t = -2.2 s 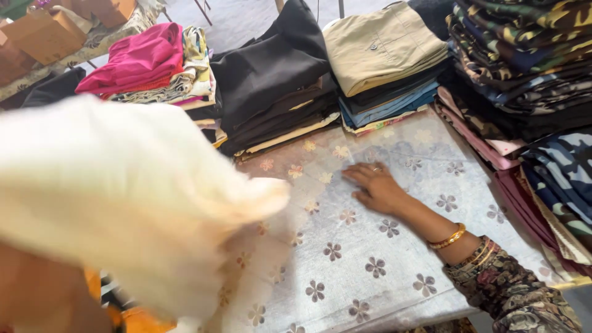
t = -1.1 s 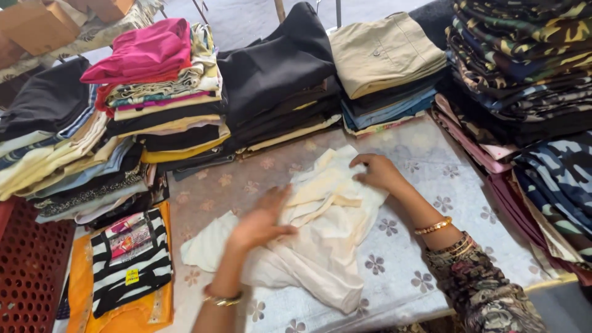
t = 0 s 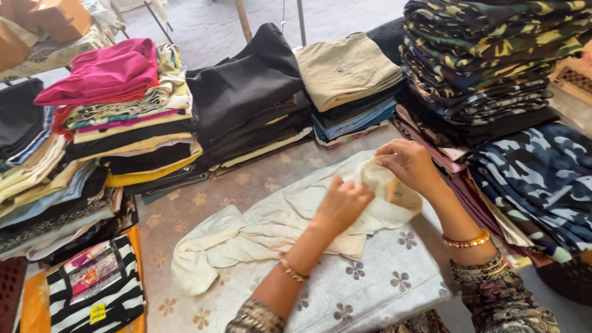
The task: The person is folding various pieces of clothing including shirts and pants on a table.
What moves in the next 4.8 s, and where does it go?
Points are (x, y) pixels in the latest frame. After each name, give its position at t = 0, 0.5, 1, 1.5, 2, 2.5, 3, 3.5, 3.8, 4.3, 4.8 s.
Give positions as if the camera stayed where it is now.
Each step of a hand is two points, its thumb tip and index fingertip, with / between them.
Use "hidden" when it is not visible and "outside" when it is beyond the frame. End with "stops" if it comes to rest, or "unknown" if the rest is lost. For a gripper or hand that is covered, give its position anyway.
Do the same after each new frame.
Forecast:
cream-white pants: (291, 217) (306, 215) (328, 205) (375, 183) (341, 208) (308, 194) (311, 194) (313, 194) (320, 191) (330, 192) (336, 190)
left hand: (361, 201)/(370, 197) (287, 246)/(283, 238) (272, 199)/(275, 185) (339, 210)/(334, 207) (337, 191)/(328, 162) (244, 196)/(240, 183) (242, 197)/(239, 196) (245, 200)/(239, 199) (263, 207)/(257, 193) (253, 216)/(262, 211) (277, 220)/(271, 214)
right hand: (380, 160)/(380, 153) (382, 202)/(373, 167) (409, 174)/(405, 163) (459, 188)/(473, 180) (349, 190)/(345, 172) (316, 246)/(311, 198) (334, 258)/(315, 230) (348, 227)/(334, 223) (385, 186)/(399, 181) (398, 205)/(392, 201) (408, 184)/(406, 180)

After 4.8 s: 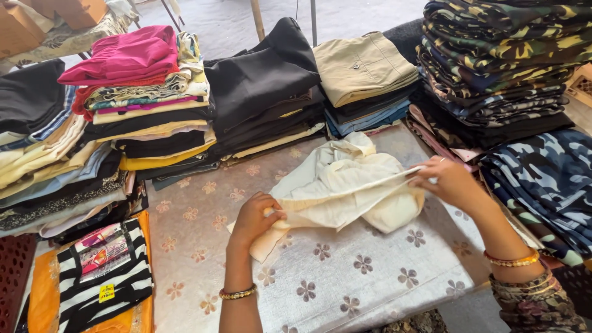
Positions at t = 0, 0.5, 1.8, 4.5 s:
cream-white pants: (344, 190) (405, 197) (297, 191) (233, 245)
left hand: (285, 217)/(279, 211) (304, 239)/(282, 238) (213, 206)/(203, 197) (80, 276)/(54, 269)
right hand: (415, 186)/(413, 182) (547, 135)/(558, 119) (313, 232)/(301, 191) (401, 145)/(407, 140)

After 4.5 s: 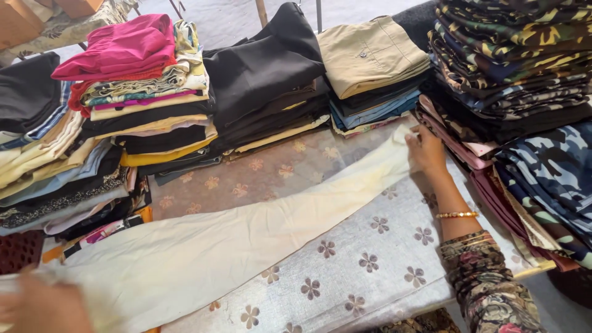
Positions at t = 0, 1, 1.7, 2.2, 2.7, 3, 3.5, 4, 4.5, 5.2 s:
cream-white pants: (231, 242) (255, 225) (229, 240) (224, 235) (233, 234) (227, 214) (237, 222) (238, 219) (235, 221) (241, 255)
left hand: (79, 274)/(52, 267) (229, 213)/(225, 211) (217, 299)/(208, 287) (165, 297)/(162, 292) (140, 279)/(138, 273) (91, 252)/(91, 249) (84, 250)/(84, 247) (119, 266)/(116, 269) (86, 283)/(82, 287) outside
right hand: (406, 138)/(412, 132) (407, 150)/(408, 135) (397, 165)/(404, 147) (404, 156)/(406, 145) (413, 135)/(408, 132) (400, 140)/(401, 135) (407, 134)/(407, 130) (414, 138)/(413, 133) (403, 147)/(407, 139) (407, 156)/(410, 145)

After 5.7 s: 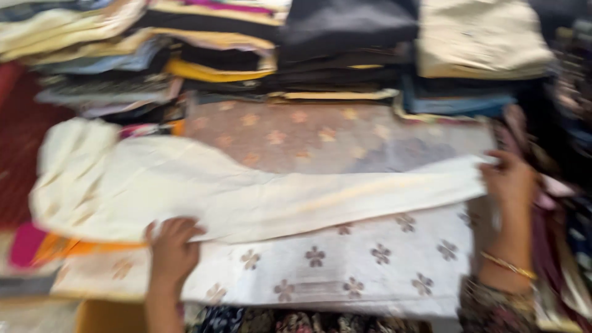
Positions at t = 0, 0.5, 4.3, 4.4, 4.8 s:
cream-white pants: (250, 203) (278, 191) (272, 179) (278, 176) (260, 180)
left hand: (195, 243)/(202, 232) (308, 224)/(318, 208) (127, 206)/(132, 200) (126, 192)/(129, 188) (165, 163)/(161, 166)
right hand: (480, 167)/(488, 155) (483, 197)/(474, 181) unknown

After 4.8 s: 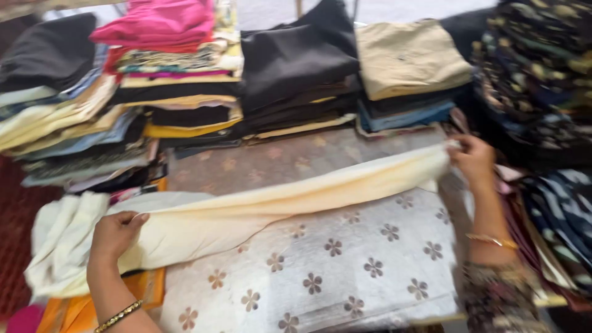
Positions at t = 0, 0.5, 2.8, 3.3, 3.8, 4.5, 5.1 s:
cream-white pants: (240, 215) (239, 215) (259, 211) (270, 206) (245, 164) (239, 225) (243, 212)
left hand: (147, 217)/(144, 220) (190, 221)/(183, 216) (194, 266)/(199, 259) (175, 251)/(180, 248) (74, 202)/(74, 199) (171, 281)/(173, 274) (275, 238)/(273, 236)
right hand: (445, 148)/(447, 139) (421, 149)/(421, 145) unknown

